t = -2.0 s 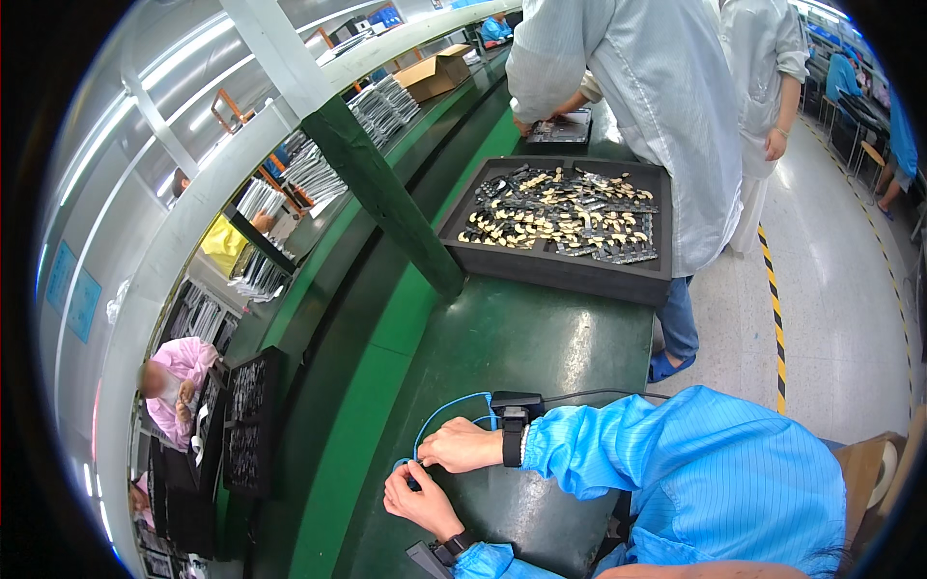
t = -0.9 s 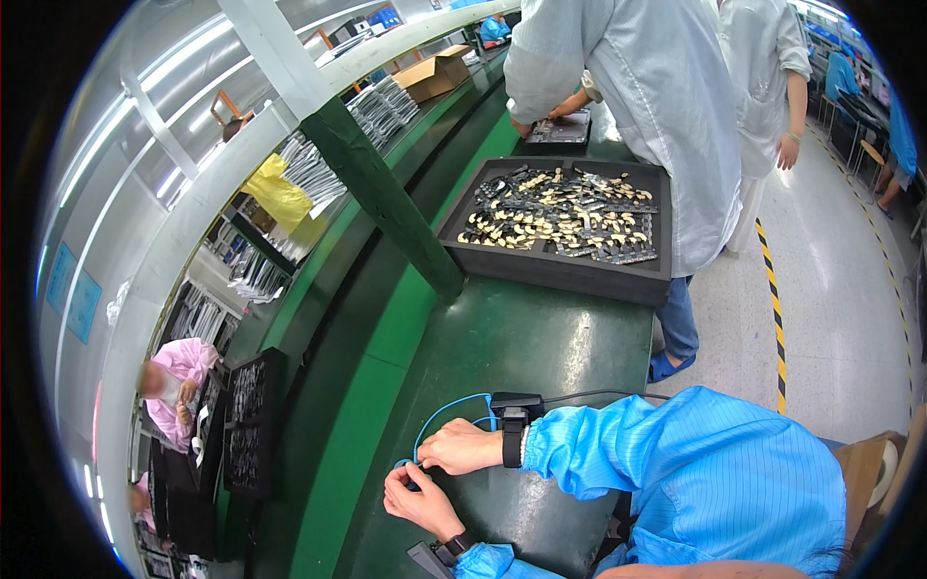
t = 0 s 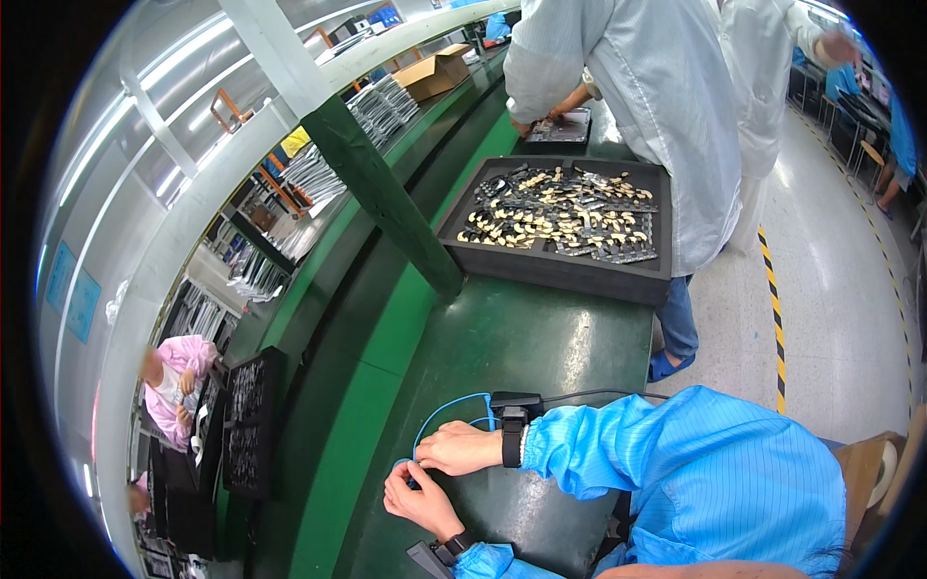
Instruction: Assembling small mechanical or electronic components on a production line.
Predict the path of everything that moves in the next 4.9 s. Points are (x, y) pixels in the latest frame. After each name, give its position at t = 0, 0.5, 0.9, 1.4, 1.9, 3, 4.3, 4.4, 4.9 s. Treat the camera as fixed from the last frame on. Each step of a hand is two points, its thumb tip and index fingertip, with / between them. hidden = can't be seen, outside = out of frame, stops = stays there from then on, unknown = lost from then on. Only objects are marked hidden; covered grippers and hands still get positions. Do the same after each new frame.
blue anti-static wrist strap with cord: (422, 431) (421, 431) (421, 431) (420, 431) (421, 431) (421, 431) (420, 432) (423, 425) (432, 411)

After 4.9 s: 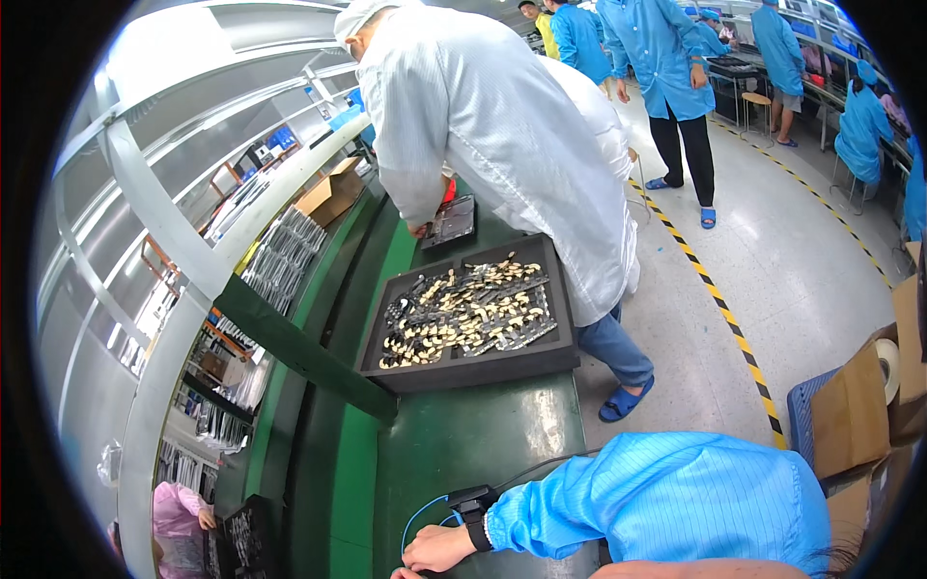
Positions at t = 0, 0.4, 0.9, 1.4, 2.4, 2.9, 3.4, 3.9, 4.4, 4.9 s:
blue anti-static wrist strap with cord: (410, 523) (403, 529) (394, 541) (393, 543) (392, 542) (394, 542) (393, 543) (392, 543) (392, 543) (444, 515)

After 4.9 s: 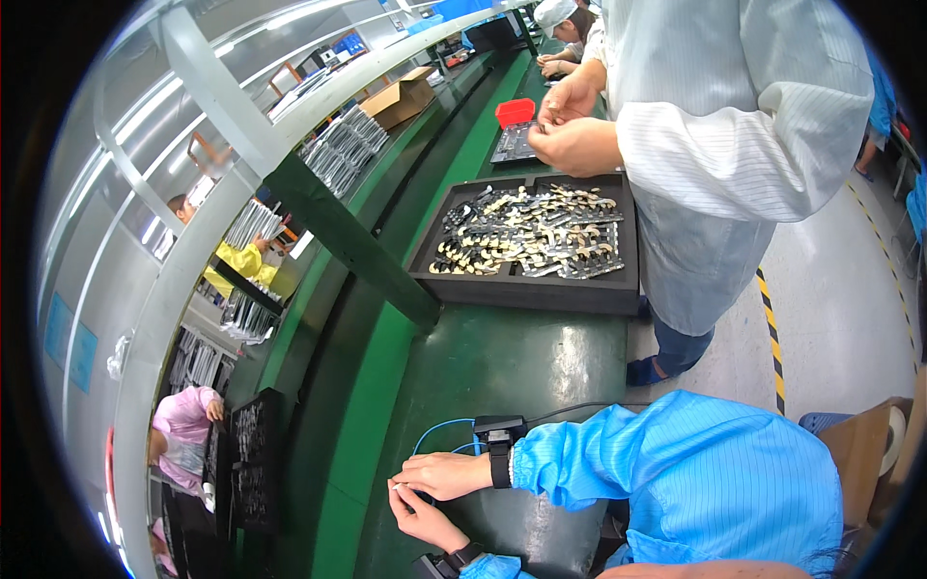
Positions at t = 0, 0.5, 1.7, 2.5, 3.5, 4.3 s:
strip of black and gold flex cables: hidden hidden (530, 295) (465, 375) stops
left hand: (398, 485)/(395, 479) (432, 441)/(434, 433) (512, 370)/(514, 362) (482, 379)/(482, 371) (498, 374)/(500, 370) (492, 383)/(495, 376)
right hand: (412, 491)/(397, 481) (573, 277)/(577, 274) (559, 299)/(560, 291) (518, 342)/(514, 360) (512, 355)/(517, 373) (506, 359)/(502, 378)

